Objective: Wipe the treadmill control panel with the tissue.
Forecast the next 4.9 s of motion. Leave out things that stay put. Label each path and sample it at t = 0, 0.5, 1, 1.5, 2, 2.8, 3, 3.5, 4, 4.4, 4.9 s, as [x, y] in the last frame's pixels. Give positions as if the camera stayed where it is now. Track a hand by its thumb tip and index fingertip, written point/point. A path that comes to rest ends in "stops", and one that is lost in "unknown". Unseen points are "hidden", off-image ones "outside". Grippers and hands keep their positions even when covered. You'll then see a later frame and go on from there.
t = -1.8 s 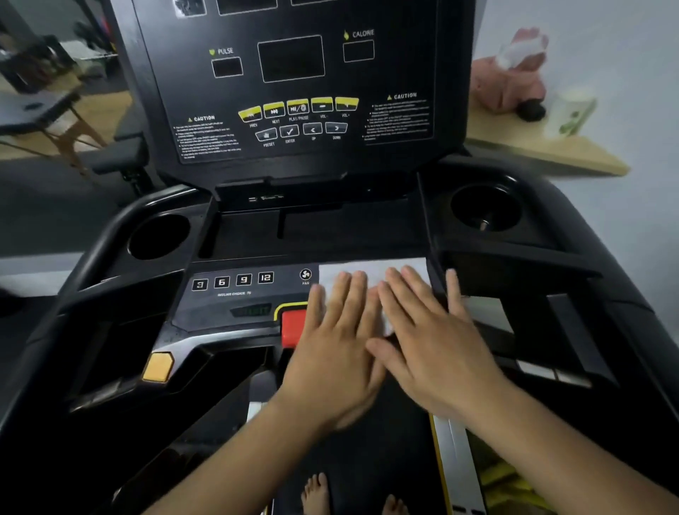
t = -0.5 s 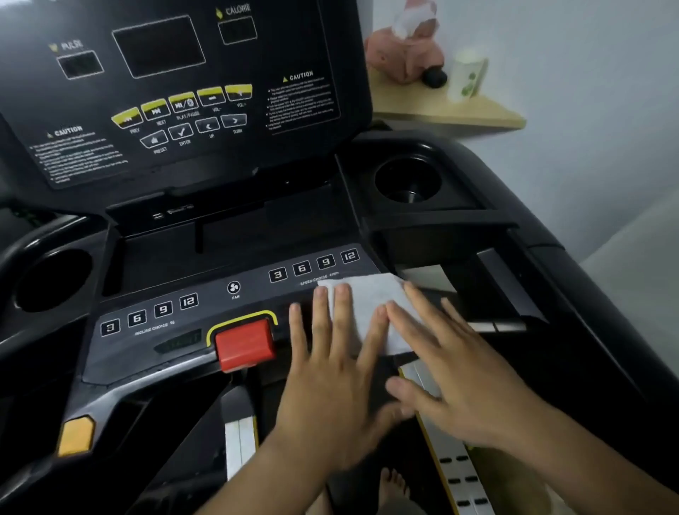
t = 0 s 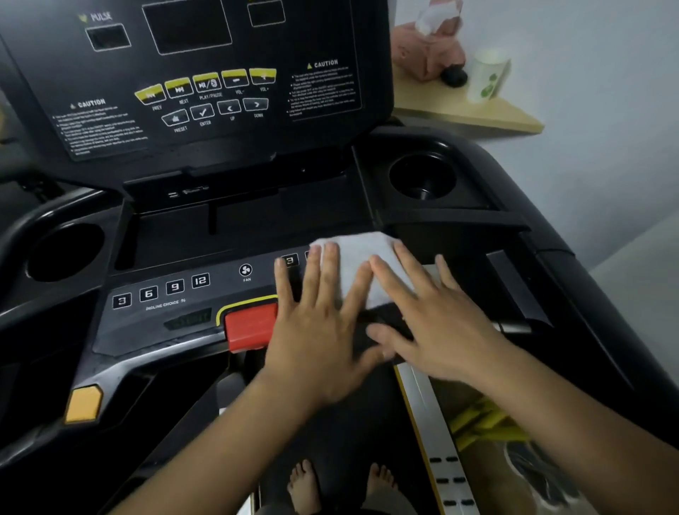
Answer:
white tissue: [358, 268] [330, 259] [331, 250] [323, 271] [389, 307] [274, 283] [233, 251] [121, 318] [103, 363] [97, 357] [117, 362]
left hand: [393, 337]/[365, 255] [361, 327]/[331, 242] [363, 339]/[329, 251] [350, 357]/[326, 271] [395, 389]/[376, 314] [289, 368]/[254, 286] [276, 318]/[228, 249] [176, 391]/[122, 326] [162, 455]/[99, 388] [154, 441]/[84, 366] [153, 463]/[96, 378]
right hand: [367, 325]/[377, 248] [332, 315]/[350, 250] [331, 318]/[349, 257] [326, 349]/[343, 281] [395, 388]/[401, 320] [288, 337]/[295, 286] [215, 303]/[237, 250] [103, 398]/[132, 322] [96, 437]/[113, 365] [118, 435]/[108, 367] [173, 424]/[136, 363]

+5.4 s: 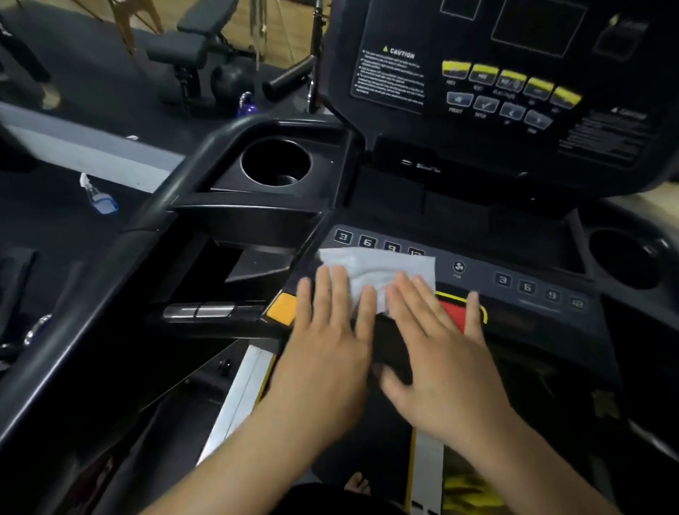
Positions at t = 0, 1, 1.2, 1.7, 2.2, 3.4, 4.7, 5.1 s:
white tissue: [376, 280] [586, 303] [585, 344] [519, 290] [380, 249] [318, 251] [357, 253] [363, 255]
left hand: [360, 384]/[354, 290] [551, 359]/[587, 292] [550, 394]/[588, 328] [475, 350]/[507, 275] [354, 340]/[375, 254] [328, 336]/[311, 250] [362, 327]/[358, 238] [372, 321]/[356, 237]
right hand: [378, 369]/[390, 285] [537, 374]/[595, 296] [535, 427]/[595, 346] [492, 371]/[527, 288] [396, 346]/[389, 254] [359, 372]/[325, 273] [376, 319]/[372, 236] [384, 327]/[381, 240]

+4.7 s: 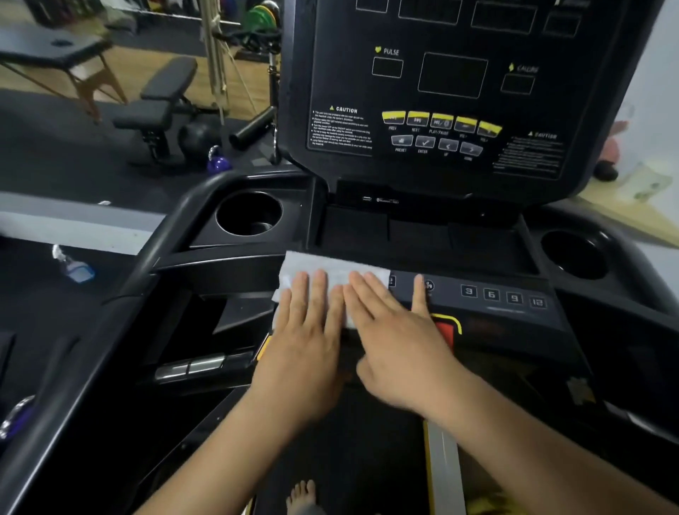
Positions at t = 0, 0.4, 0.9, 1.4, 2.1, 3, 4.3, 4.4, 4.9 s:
white tissue: [332, 288] [338, 289] [358, 265] [320, 314] [316, 312] [315, 308] [331, 301] [322, 303] [315, 297]
left hand: [348, 357]/[330, 274] [356, 350]/[329, 274] [386, 331]/[362, 257] [326, 410]/[318, 322] [328, 369]/[306, 331] [320, 380]/[303, 328] [331, 347]/[324, 294] [332, 343]/[329, 290] [335, 340]/[330, 298]
right hand: [359, 347]/[343, 271] [368, 353]/[351, 272] [367, 342]/[369, 255] [345, 385]/[325, 303] [337, 327]/[321, 307] [324, 293]/[322, 275] [373, 310]/[361, 278] [362, 312]/[353, 285] [359, 324]/[355, 298]

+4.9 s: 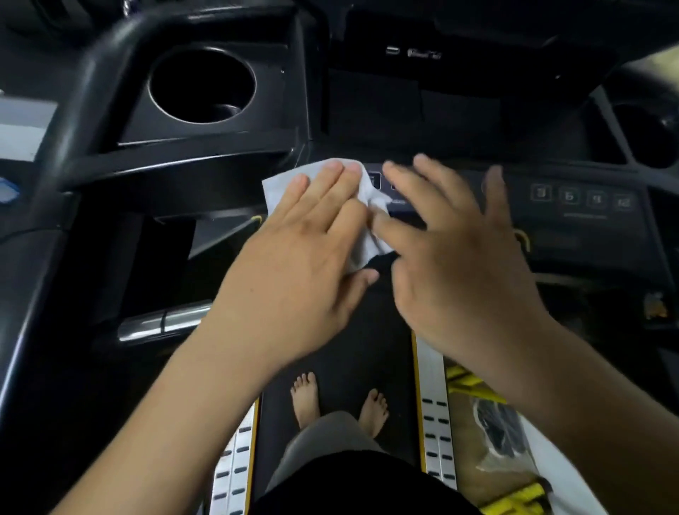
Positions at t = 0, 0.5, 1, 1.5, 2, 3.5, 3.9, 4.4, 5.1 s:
white tissue: [331, 212] [355, 207] [378, 205] [412, 201] [440, 193] [498, 198] [583, 210] [557, 251] [471, 242]
left hand: [366, 272]/[351, 213] [364, 237]/[357, 220] [370, 229]/[385, 195] [381, 226]/[407, 193] [428, 230]/[441, 189] [550, 241]/[491, 208] [634, 260]/[595, 201] [588, 276]/[545, 265] [467, 278]/[453, 229]
right hand: [405, 250]/[387, 211] [435, 247]/[407, 201] [462, 250]/[426, 206] [497, 232]/[459, 195] [510, 232]/[475, 191] [576, 212]/[542, 174] [654, 229]/[632, 194] [638, 280]/[596, 270] [535, 273]/[513, 236]

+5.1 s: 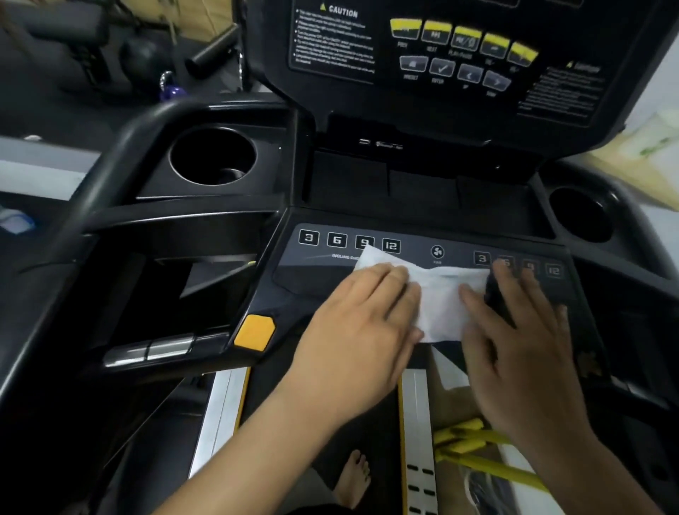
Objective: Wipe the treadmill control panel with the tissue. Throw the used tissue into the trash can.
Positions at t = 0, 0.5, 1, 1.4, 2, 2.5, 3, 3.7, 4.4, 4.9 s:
white tissue: [421, 296] [292, 289] [347, 258] [456, 260] [566, 322] [545, 293] [563, 323] outside hidden outside
left hand: [414, 327]/[406, 284] [287, 297]/[284, 292] [378, 312]/[346, 248] [489, 335]/[491, 259] [587, 425]/[633, 348] [516, 368]/[544, 311] [541, 364]/[563, 348] outside unknown
right hand: [473, 326]/[459, 293] [325, 335]/[312, 300] [392, 285]/[404, 250] [468, 306]/[472, 253] [582, 392]/[587, 335] [564, 335]/[557, 293] [555, 394]/[575, 343] outside unknown

